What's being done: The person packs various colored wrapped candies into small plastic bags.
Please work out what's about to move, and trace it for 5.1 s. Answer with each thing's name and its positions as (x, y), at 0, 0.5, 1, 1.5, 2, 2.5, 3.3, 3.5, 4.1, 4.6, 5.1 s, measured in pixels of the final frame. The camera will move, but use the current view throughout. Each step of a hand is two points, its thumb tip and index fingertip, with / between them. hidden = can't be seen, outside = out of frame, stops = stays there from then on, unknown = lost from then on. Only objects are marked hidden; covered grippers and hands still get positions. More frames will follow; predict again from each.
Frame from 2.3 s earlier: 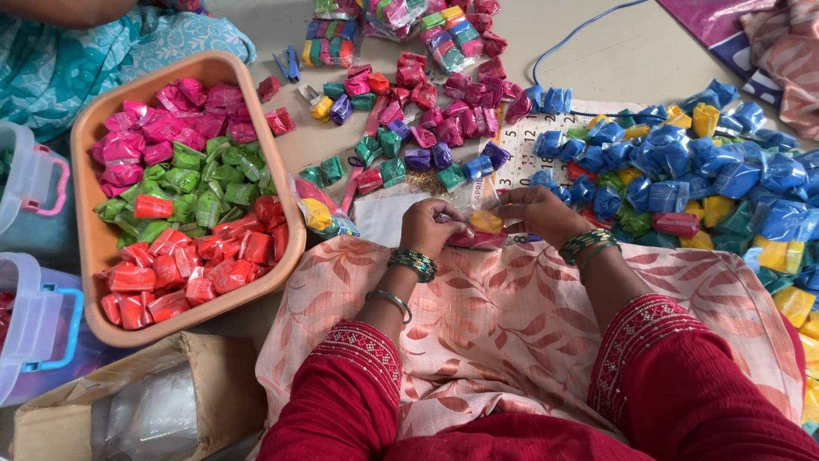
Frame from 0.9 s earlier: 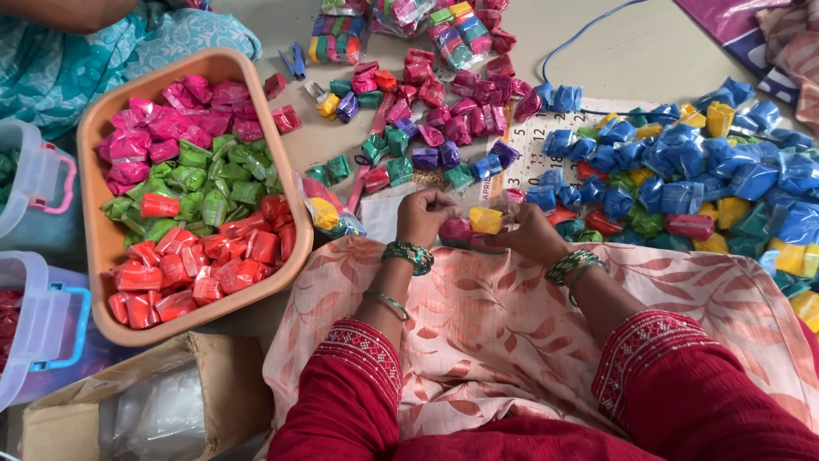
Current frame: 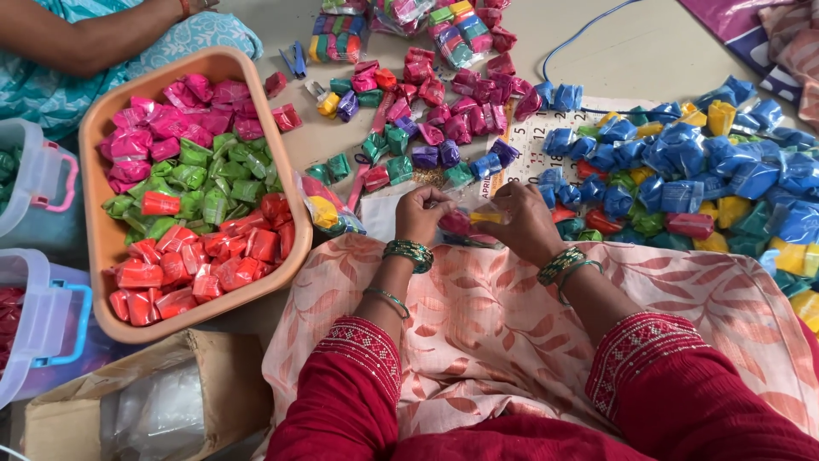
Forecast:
clear bag filled with colorful candies: (470, 220) (470, 219) (469, 213) (465, 215) (466, 214) (462, 212) (464, 213) (473, 214) (489, 212) (493, 211) (486, 213)
left hand: (454, 205)/(449, 205) (454, 198)/(448, 199) (450, 189)/(444, 192) (446, 190)/(440, 191) (443, 190)/(439, 190) (442, 190)/(438, 190) (446, 168)/(445, 167) (452, 191)/(464, 177) (490, 206)/(486, 197) (492, 211)/(487, 204) (486, 204)/(489, 191)
right hand: (480, 229)/(492, 204) (482, 223)/(484, 204) (480, 229)/(487, 197) (474, 248)/(484, 218) (470, 248)/(477, 224) (469, 227)/(472, 189) (472, 241)/(480, 209) (473, 242)/(483, 216) (473, 236)/(477, 213) (475, 231)/(484, 212) (472, 234)/(477, 213)

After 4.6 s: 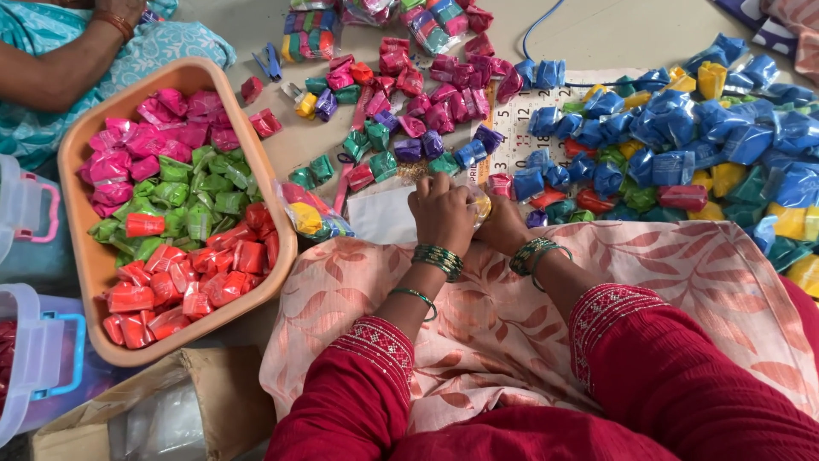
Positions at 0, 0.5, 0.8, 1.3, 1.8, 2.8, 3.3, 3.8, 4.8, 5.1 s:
clear bag filled with colorful candies: (477, 206) (469, 210) (455, 211) (449, 213) stops
left hand: (475, 208)/(470, 200) (468, 201)/(469, 188) (403, 225)/(407, 176) (436, 224)/(435, 202) (416, 214)/(413, 194) (422, 202)/(421, 181) (437, 209)/(434, 200) (437, 208)/(434, 193) (436, 209)/(434, 193) (441, 209)/(429, 198)
right hand: (462, 228)/(470, 208) (458, 232)/(462, 210) (461, 231)/(461, 203) (459, 226)/(460, 199) (469, 224)/(468, 203) (468, 227)/(466, 205) (466, 229)/(465, 206) (499, 200)/(482, 193) (471, 206)/(469, 195) (468, 204)/(471, 199)

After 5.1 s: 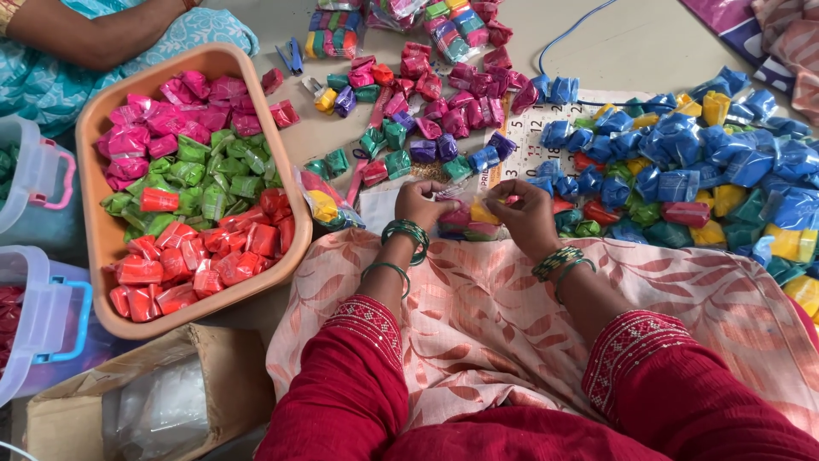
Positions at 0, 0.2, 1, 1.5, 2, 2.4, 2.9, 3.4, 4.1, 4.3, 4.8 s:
left hand: (457, 205)/(446, 193) (459, 202)/(448, 196) (439, 189)/(438, 167) (456, 195)/(453, 191) (451, 195)/(445, 188) (454, 193)/(433, 180) (455, 195)/(436, 180) (455, 197)/(436, 180) (455, 197)/(452, 193) stops
right hand: (488, 201)/(490, 196) (488, 201)/(495, 198) (487, 199)/(488, 187) (483, 203)/(485, 182) (489, 202)/(489, 195) (501, 190)/(495, 185) (506, 182)/(493, 183) (498, 194)/(489, 186) (483, 201)/(481, 189) stops

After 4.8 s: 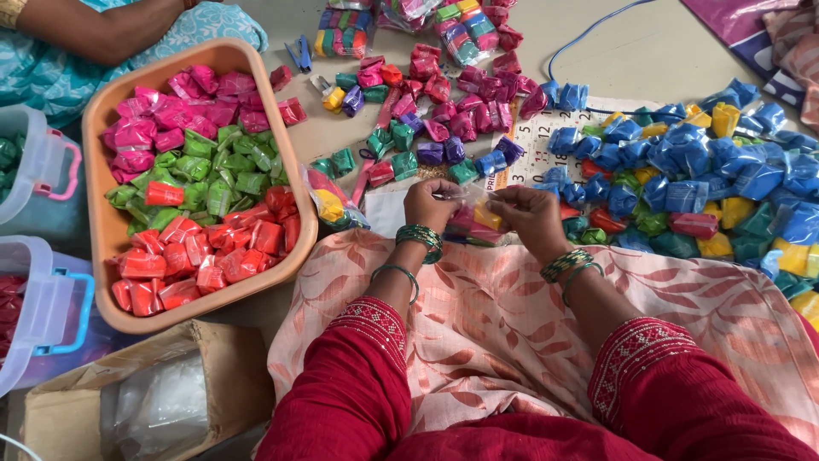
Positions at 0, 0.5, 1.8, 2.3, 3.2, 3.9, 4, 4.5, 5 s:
right hand: (493, 203)/(491, 196) (487, 204)/(488, 194) (489, 212)/(491, 200) (483, 223)/(487, 203) (482, 200)/(481, 195) (487, 201)/(488, 200) (490, 199)/(491, 196) (484, 207)/(488, 203) (487, 207)/(487, 207)

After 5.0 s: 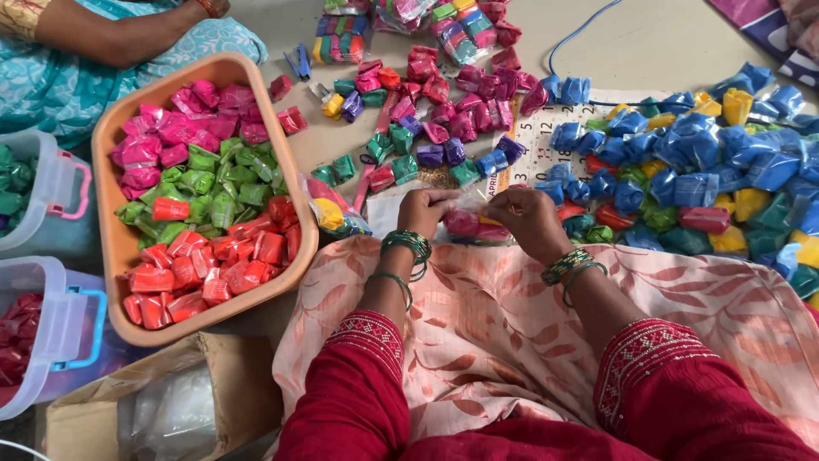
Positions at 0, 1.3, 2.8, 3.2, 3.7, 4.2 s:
clear bag filled with colorful candies: (475, 222) (485, 219) (500, 313) (498, 312) (501, 307) (405, 164)
left hand: (451, 205)/(458, 194) (473, 190)/(468, 191) (493, 257)/(495, 255) (495, 258)/(496, 257) (493, 259)/(492, 256) (388, 137)/(388, 136)
right hand: (488, 212)/(489, 212) (496, 192)/(493, 185) (517, 299)/(509, 273) (522, 272)/(516, 266) (516, 275)/(507, 272) (530, 263)/(524, 251)

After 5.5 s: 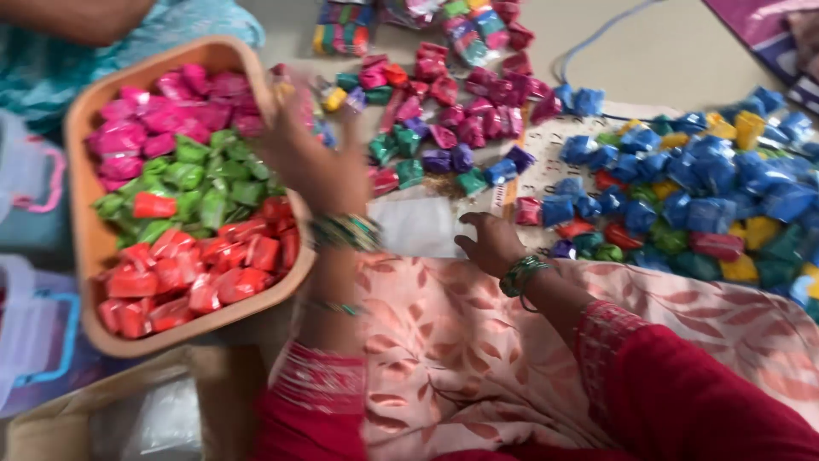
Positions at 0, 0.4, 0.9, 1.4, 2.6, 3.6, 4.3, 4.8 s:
empty clear plastic bag: (417, 227) (437, 233) (512, 231) (513, 233) (537, 258) (560, 235) (525, 249) (514, 252)
left hand: (349, 110)/(298, 89) (403, 196)/(403, 184) (477, 224)/(479, 224) (461, 241)/(487, 198) (465, 250)/(487, 227) (541, 242)/(510, 241) (480, 228)/(474, 229) (479, 253)/(482, 215)
right hand: (457, 240)/(459, 220) (454, 253)/(446, 252) (550, 234)/(536, 224) (573, 238)/(575, 200) (582, 279)/(600, 180) (569, 266)/(572, 242) (561, 296)/(537, 263) (525, 278)/(534, 229)

